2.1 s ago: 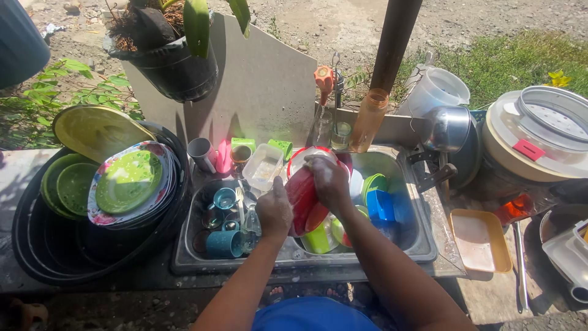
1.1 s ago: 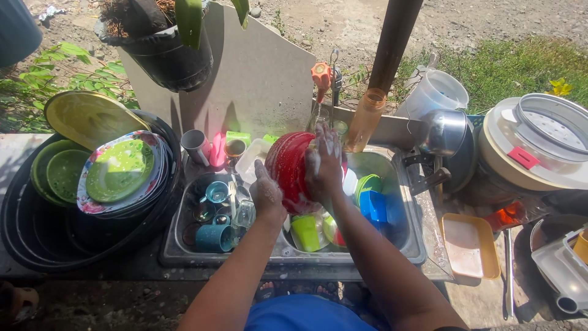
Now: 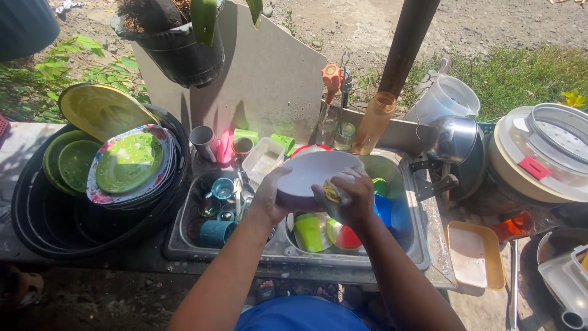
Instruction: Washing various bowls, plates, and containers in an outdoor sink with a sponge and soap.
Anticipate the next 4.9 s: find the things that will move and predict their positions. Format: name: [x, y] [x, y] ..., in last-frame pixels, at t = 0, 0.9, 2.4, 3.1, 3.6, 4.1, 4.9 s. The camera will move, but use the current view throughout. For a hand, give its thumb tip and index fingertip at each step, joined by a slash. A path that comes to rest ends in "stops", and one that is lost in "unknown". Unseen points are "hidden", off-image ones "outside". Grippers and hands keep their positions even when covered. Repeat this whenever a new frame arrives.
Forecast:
red bowl with white inside: [315, 179] [297, 178] [304, 181] [289, 190] [287, 179] [300, 188] [285, 200]
yellow sponge: [332, 192] [312, 201] [289, 221] [310, 210] [305, 206] [279, 235] [317, 209]
left hand: [287, 167]/[303, 167] [261, 171]/[266, 158] [278, 185]/[279, 175] [255, 186]/[259, 177] [259, 179]/[262, 171] [263, 188]/[268, 173] [253, 191]/[259, 181]
right hand: [314, 189]/[330, 182] [307, 227]/[300, 213] [289, 231]/[286, 217] [314, 233]/[301, 228] [307, 228]/[298, 221] [290, 237]/[282, 225] [320, 227]/[309, 221]

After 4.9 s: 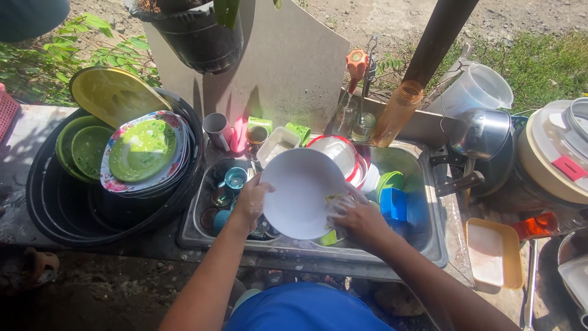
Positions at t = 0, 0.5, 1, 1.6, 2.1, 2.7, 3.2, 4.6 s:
red bowl with white inside: [302, 193] [305, 186] [318, 193] [302, 221] stops
yellow sponge: [336, 204] [333, 194] [330, 197] [307, 219] [289, 239] [310, 205] [305, 201] [313, 202]
left hand: [269, 183]/[276, 173] [279, 191]/[283, 172] [293, 184]/[293, 169] [277, 218]/[276, 204] [272, 229]/[274, 206] [275, 229]/[277, 207] stops
right hand: [339, 223]/[328, 216] [333, 215]/[329, 200] [331, 199]/[331, 191] [304, 233]/[303, 219] [297, 244]/[293, 240] [309, 209]/[312, 200] [296, 208]/[290, 201] [306, 206]/[307, 203]

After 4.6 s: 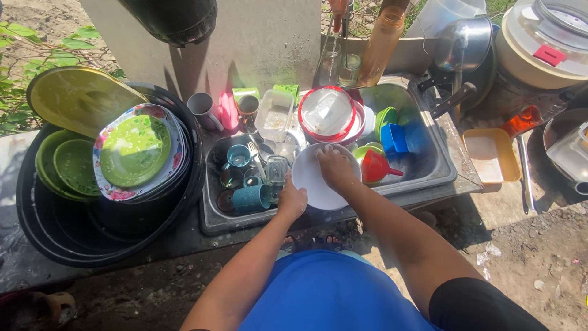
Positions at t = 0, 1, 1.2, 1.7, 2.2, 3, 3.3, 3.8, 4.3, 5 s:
yellow sponge: [327, 154] [322, 162] [320, 165] [334, 195] [338, 187] [309, 175] [306, 168] [315, 171] [368, 150] [317, 141]
left hand: [300, 189]/[288, 169] [302, 191]/[292, 177] [301, 191]/[293, 178] [302, 191]/[293, 179] [299, 188]/[292, 179] [299, 191]/[291, 181] [301, 190]/[290, 180] [319, 200]/[318, 194] [331, 198]/[330, 194] [332, 167]/[332, 161]
right hand: [322, 160]/[321, 156] [300, 182]/[299, 173] [324, 189]/[330, 184] [341, 189]/[341, 182] [334, 186]/[336, 185] [316, 203]/[317, 200] [302, 183]/[301, 171] [314, 187]/[307, 173] [381, 129]/[371, 140] [322, 153]/[314, 140]

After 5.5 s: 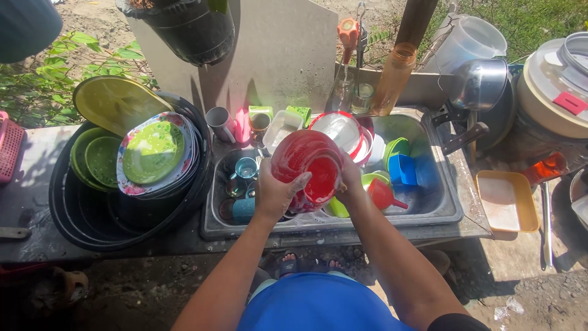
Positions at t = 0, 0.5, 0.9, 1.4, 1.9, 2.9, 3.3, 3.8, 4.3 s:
red bowl with white inside: [307, 170] [286, 134] [310, 149] [305, 152] [302, 166] [300, 180] [226, 171] [8, 150] [69, 130]
yellow sponge: [341, 185] [313, 146] [307, 163] [300, 182] [309, 190] [284, 163] [231, 162] [293, 156] [290, 183]
left hand: [308, 172]/[290, 161] [307, 141]/[301, 143] [283, 141]/[289, 142] [275, 163]/[283, 154] [263, 158]/[267, 146] [265, 168]/[261, 151] [180, 172]/[175, 157] [4, 171]/outside [80, 143]/[33, 124]
right hand: [334, 147]/[323, 144] [301, 170]/[308, 147] [343, 120]/[328, 119] [291, 188]/[299, 179] [307, 192]/[314, 189] [279, 170]/[277, 162] [236, 178]/[228, 167] [291, 167]/[297, 165] [289, 191]/[291, 189]

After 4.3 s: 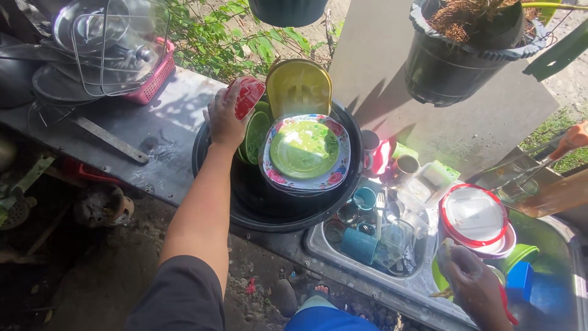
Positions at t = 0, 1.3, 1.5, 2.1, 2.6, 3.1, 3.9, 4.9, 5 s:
red bowl with white inside: [246, 96] [244, 115] stops
yellow sponge: [447, 253] [525, 294] [522, 319] outside outside outside outside outside [568, 285]
red-rimmed bowl with white inside: [473, 216] [473, 216] [473, 216] [473, 216] [473, 216] [451, 209] [490, 214] [562, 294] [567, 290]
clear plastic lid: [474, 214] [474, 214] [474, 214] [465, 209] [551, 308] [550, 299] stops
left hand: [252, 112]/[236, 82] [455, 249]/[448, 236] [455, 242]/[450, 239] [451, 213]/[435, 214] [538, 312]/[536, 299] [442, 212]/[424, 208] [491, 207]/[492, 197] [559, 286]/[540, 270] [557, 280]/[542, 266]
right hand: [445, 262]/[442, 259] [548, 289]/[542, 284] [542, 314]/[537, 310] outside outside/[587, 330] outside outside outside [566, 308]/[561, 292]

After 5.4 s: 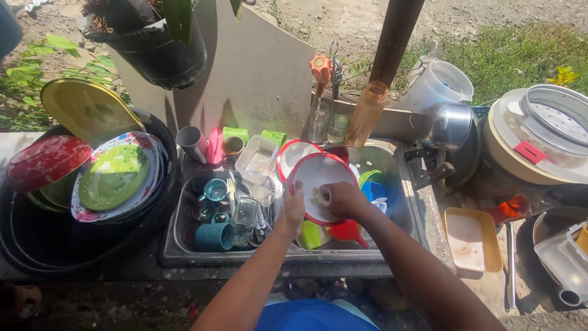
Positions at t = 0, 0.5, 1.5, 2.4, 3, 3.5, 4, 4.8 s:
yellow sponge: [320, 196] [282, 173] [284, 193] [343, 161] [296, 142] [300, 146] [275, 160] [294, 146]
red-rimmed bowl with white inside: [322, 188] [301, 183] [301, 172] [300, 166] [294, 184] [293, 181] [297, 197] [296, 187]
left hand: [301, 181]/[302, 172] [271, 174]/[277, 166] [273, 168]/[278, 160] [312, 194]/[308, 192] [281, 167]/[283, 172] [258, 165]/[276, 167] [265, 163]/[283, 164] [261, 164]/[281, 166]
right hand: [315, 198]/[317, 190] [279, 183]/[281, 174] [286, 195]/[286, 184] [325, 165]/[325, 159] [295, 141]/[288, 140] [305, 151]/[299, 151] [285, 178]/[277, 159] [305, 151]/[295, 145]

